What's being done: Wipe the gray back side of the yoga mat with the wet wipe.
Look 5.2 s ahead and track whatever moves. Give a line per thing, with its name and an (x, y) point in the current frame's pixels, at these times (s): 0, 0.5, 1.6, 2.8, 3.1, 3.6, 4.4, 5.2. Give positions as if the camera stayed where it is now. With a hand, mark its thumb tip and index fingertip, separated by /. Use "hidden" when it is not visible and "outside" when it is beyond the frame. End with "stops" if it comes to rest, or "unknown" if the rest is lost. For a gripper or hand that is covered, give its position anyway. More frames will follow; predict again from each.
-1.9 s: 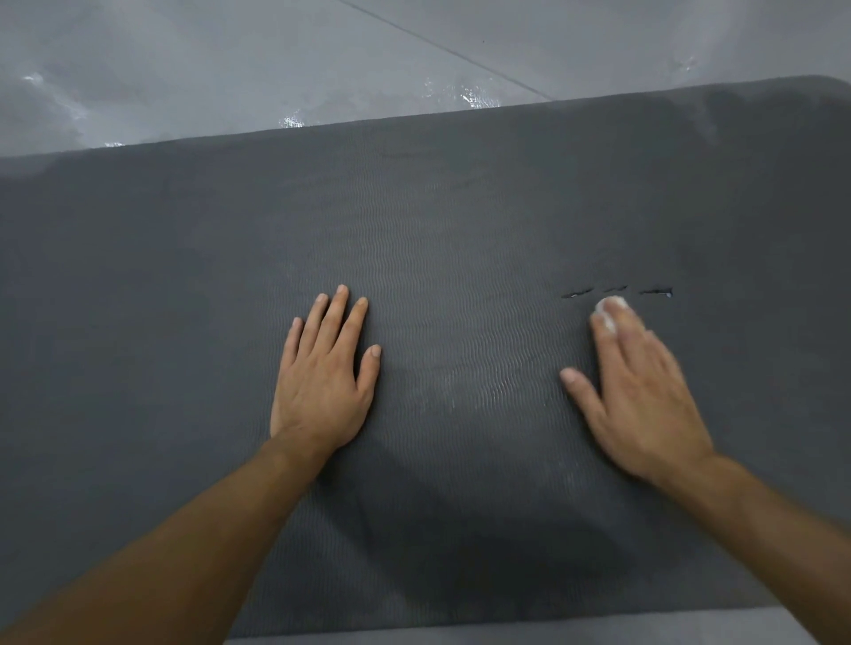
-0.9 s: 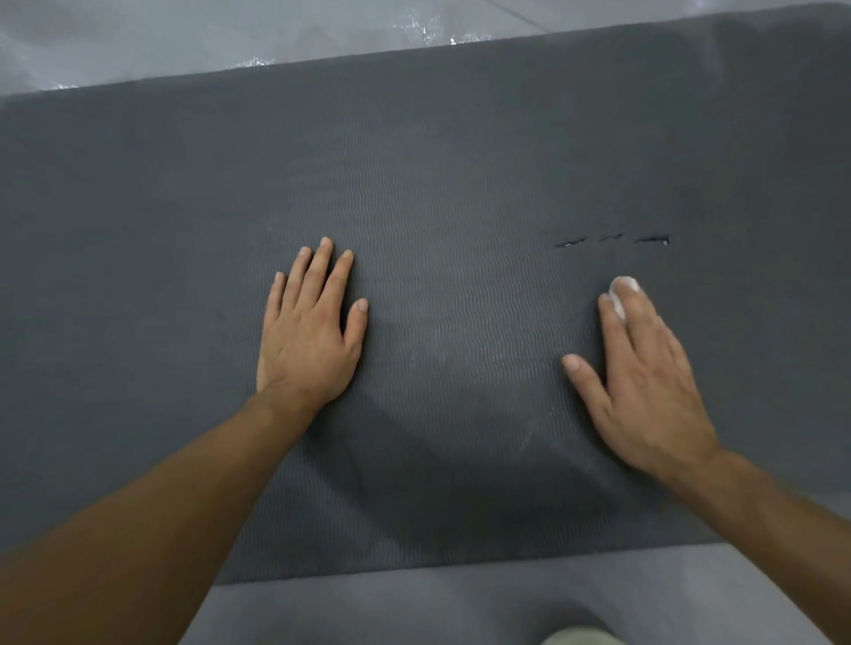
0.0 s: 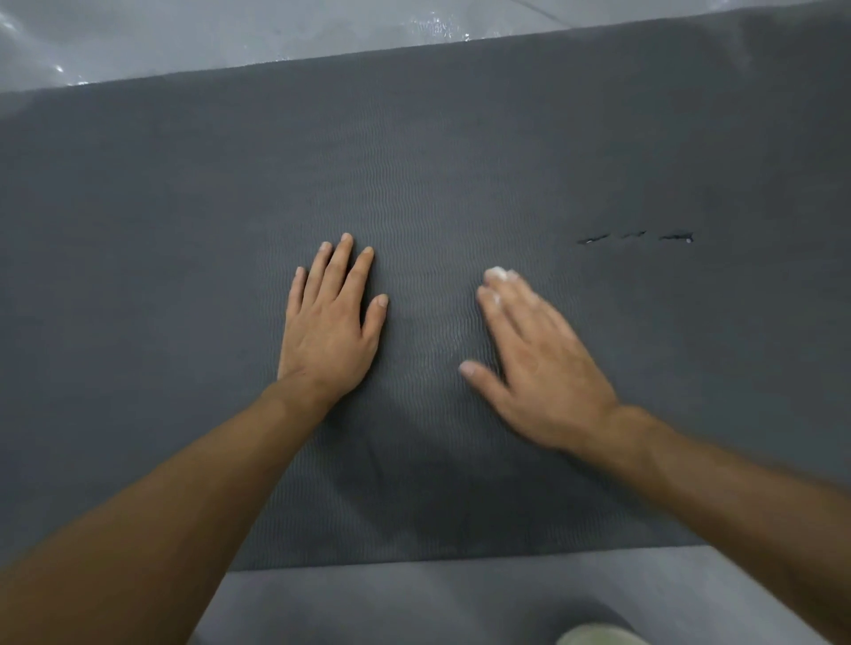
white wet wipe: (497, 279) (424, 416) (334, 215) (377, 413) (383, 366) (405, 433) (568, 385) (800, 359)
left hand: (376, 292)/(361, 247) (334, 344)/(325, 290) (259, 395)/(250, 346) (270, 409)/(257, 362) (299, 426)/(289, 375) (334, 447)/(332, 395) (404, 398)/(387, 340) (604, 346)/(569, 288)
right hand: (466, 361)/(488, 288) (426, 500)/(408, 420) (314, 278)/(336, 218) (383, 450)/(371, 382) (394, 396)/(383, 335) (437, 488)/(411, 420) (618, 398)/(576, 367) (797, 401)/(815, 367)

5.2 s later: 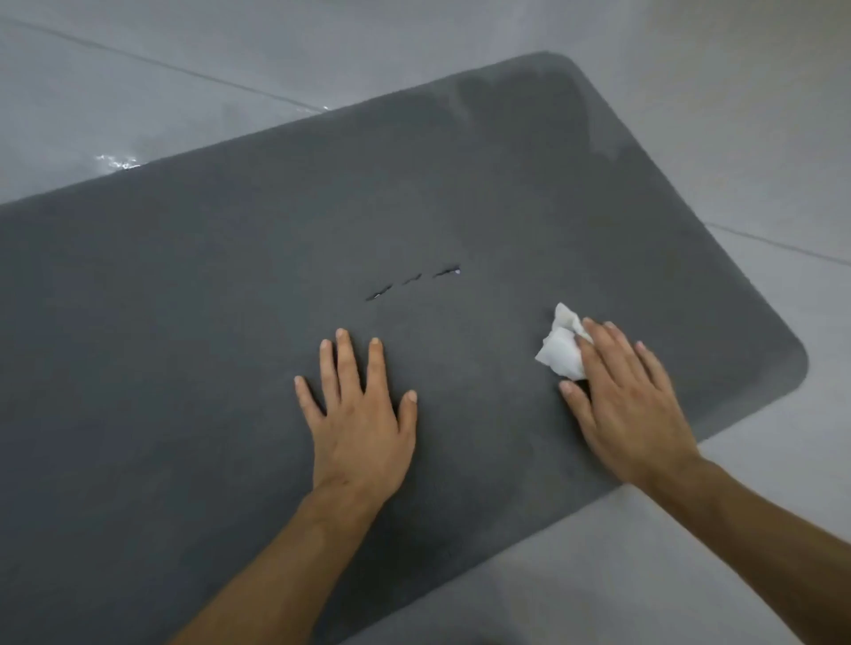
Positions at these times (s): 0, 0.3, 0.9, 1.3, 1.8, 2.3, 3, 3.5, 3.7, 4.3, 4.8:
white wet wipe: (564, 344) (603, 326) (555, 330) (483, 258) (567, 167) (533, 160) (502, 132) (500, 93) (420, 123) (417, 93) (446, 110)
left hand: (405, 388)/(373, 341) (460, 365)/(428, 313) (416, 343)/(409, 283) (381, 326)/(376, 251) (409, 253)/(385, 218) (411, 229)/(388, 194) (412, 237)/(388, 196) (407, 248)/(385, 203) (401, 254)/(379, 209) (390, 266)/(367, 220) (383, 270)/(353, 223)
right hand: (566, 382)/(580, 346) (579, 373)/(609, 328) (539, 351)/(564, 307) (474, 281)/(481, 228) (557, 183)/(578, 160) (534, 187)/(543, 152) (486, 181)/(487, 144) (473, 125)/(495, 96) (409, 167)/(409, 126) (399, 125)/(415, 97) (439, 134)/(451, 98)

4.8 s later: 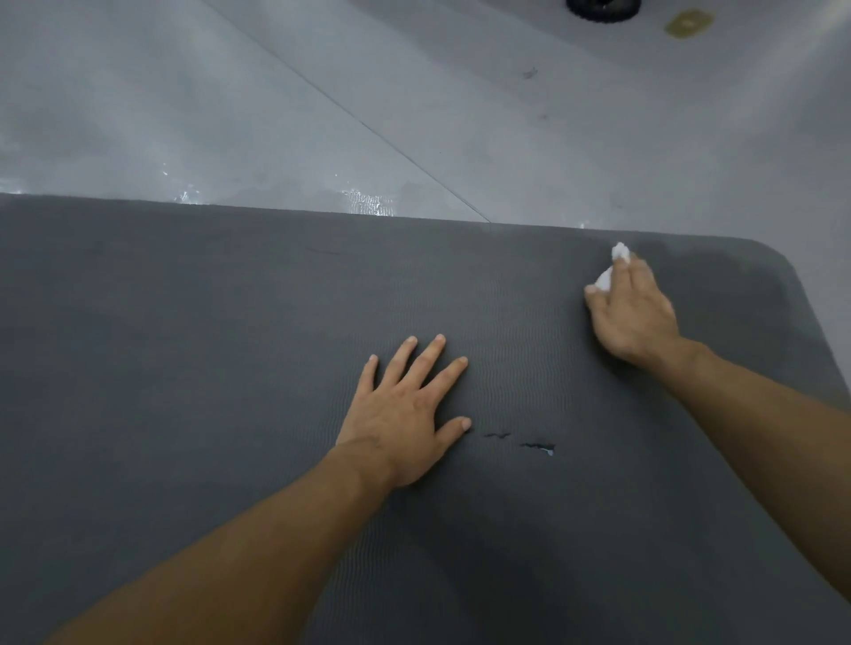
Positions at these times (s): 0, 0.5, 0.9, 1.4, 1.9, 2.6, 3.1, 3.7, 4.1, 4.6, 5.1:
white wet wipe: (613, 266) (524, 343) (476, 379) (495, 333) (397, 391) (322, 453) (311, 368) (241, 394) (151, 462) (182, 392) (77, 470)
left hand: (469, 413)/(463, 348) (444, 434)/(433, 368) (439, 443)/(427, 380) (378, 463)/(366, 393) (347, 451)/(332, 388) (312, 460)/(307, 397) (179, 487)/(176, 417) (87, 430)/(99, 374) (41, 419)/(41, 361) (37, 421)/(38, 360) outside
right hand: (594, 288)/(624, 255) (522, 407)/(522, 341) (468, 464)/(473, 386) (498, 364)/(510, 320) (420, 440)/(411, 377) (360, 514)/(333, 449) (289, 420)/(332, 349) (199, 447)/(262, 390) (80, 466)/(167, 410) (142, 422)/(208, 380) outside/(22, 454)

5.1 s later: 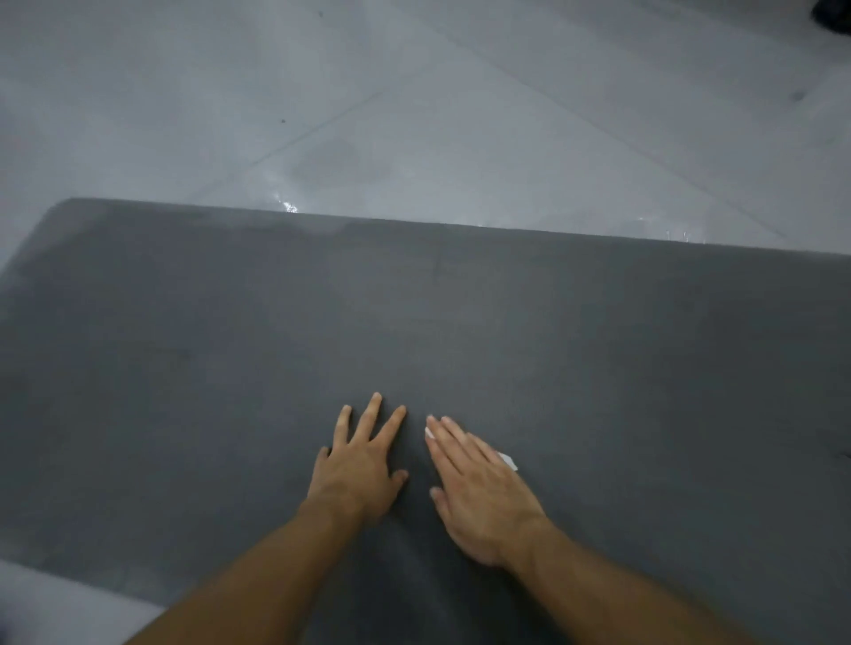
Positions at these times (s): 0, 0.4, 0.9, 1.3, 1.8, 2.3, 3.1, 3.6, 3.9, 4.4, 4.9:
white wet wipe: (503, 460) (529, 351) (442, 455) (461, 336) (395, 390) (403, 334) (396, 362) (328, 425) (348, 395) (302, 395) (324, 426)
left hand: (408, 466)/(400, 399) (411, 460)/(399, 402) (336, 417)/(338, 376) (303, 379)/(305, 349) (271, 373)/(276, 340) (264, 388)/(266, 348) (257, 405)/(258, 366) (258, 405)/(257, 366) (264, 409)/(259, 369) (265, 419)/(272, 380) (341, 474)/(355, 421)
right hand: (438, 493)/(437, 441) (508, 365)/(538, 333) (377, 513)/(383, 450) (440, 354)/(472, 319) (320, 391)/(353, 345) (378, 358)/(413, 322) (386, 384)/(412, 347) (330, 459)/(317, 427) (346, 431)/(358, 384) (294, 458)/(301, 397) (362, 402)/(371, 359)

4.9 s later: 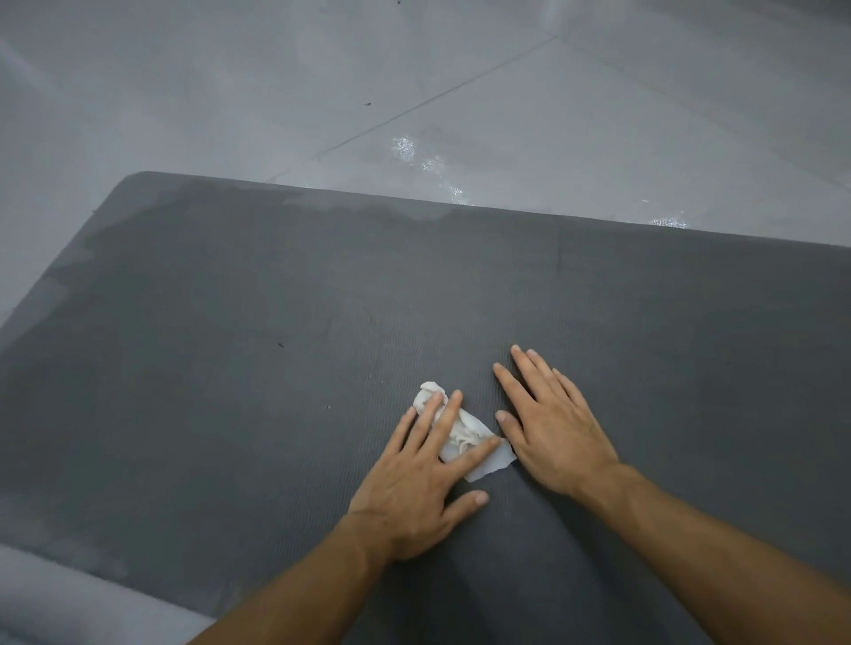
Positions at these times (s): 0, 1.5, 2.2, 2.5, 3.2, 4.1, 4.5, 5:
white wet wipe: (460, 432) (315, 290) (357, 272) (470, 273) (418, 217) (472, 210) (386, 208) (376, 207)
left hand: (486, 489)/(496, 428) (352, 318)/(325, 290) (370, 302)/(355, 269) (493, 323)/(488, 286) (437, 248)/(422, 219) (490, 239)/(474, 206) (397, 226)/(386, 202) (389, 228)/(377, 201)
right hand: (504, 406)/(500, 358) (497, 403)/(504, 354) (546, 326)/(566, 292) (548, 328)/(569, 293) (548, 328)/(569, 294) (547, 328)/(569, 293) (547, 328)/(568, 294) (502, 283)/(534, 257)

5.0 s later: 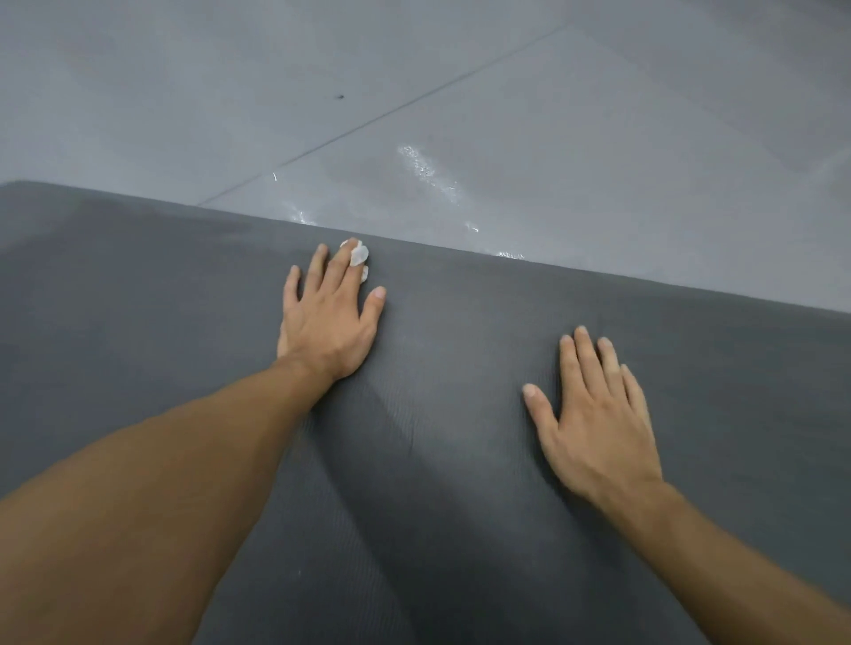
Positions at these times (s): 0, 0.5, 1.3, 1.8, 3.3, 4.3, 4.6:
white wet wipe: (356, 257) (358, 252) (407, 257) (254, 220) (239, 235) (289, 238) (377, 297)
left hand: (374, 287)/(357, 246) (376, 293)/(361, 251) (447, 305)/(430, 259) (279, 242)/(259, 223) (265, 257)/(248, 236) (318, 273)/(298, 243) (403, 365)/(389, 299)
right hand: (535, 385)/(569, 336) (483, 330)/(515, 286) stops

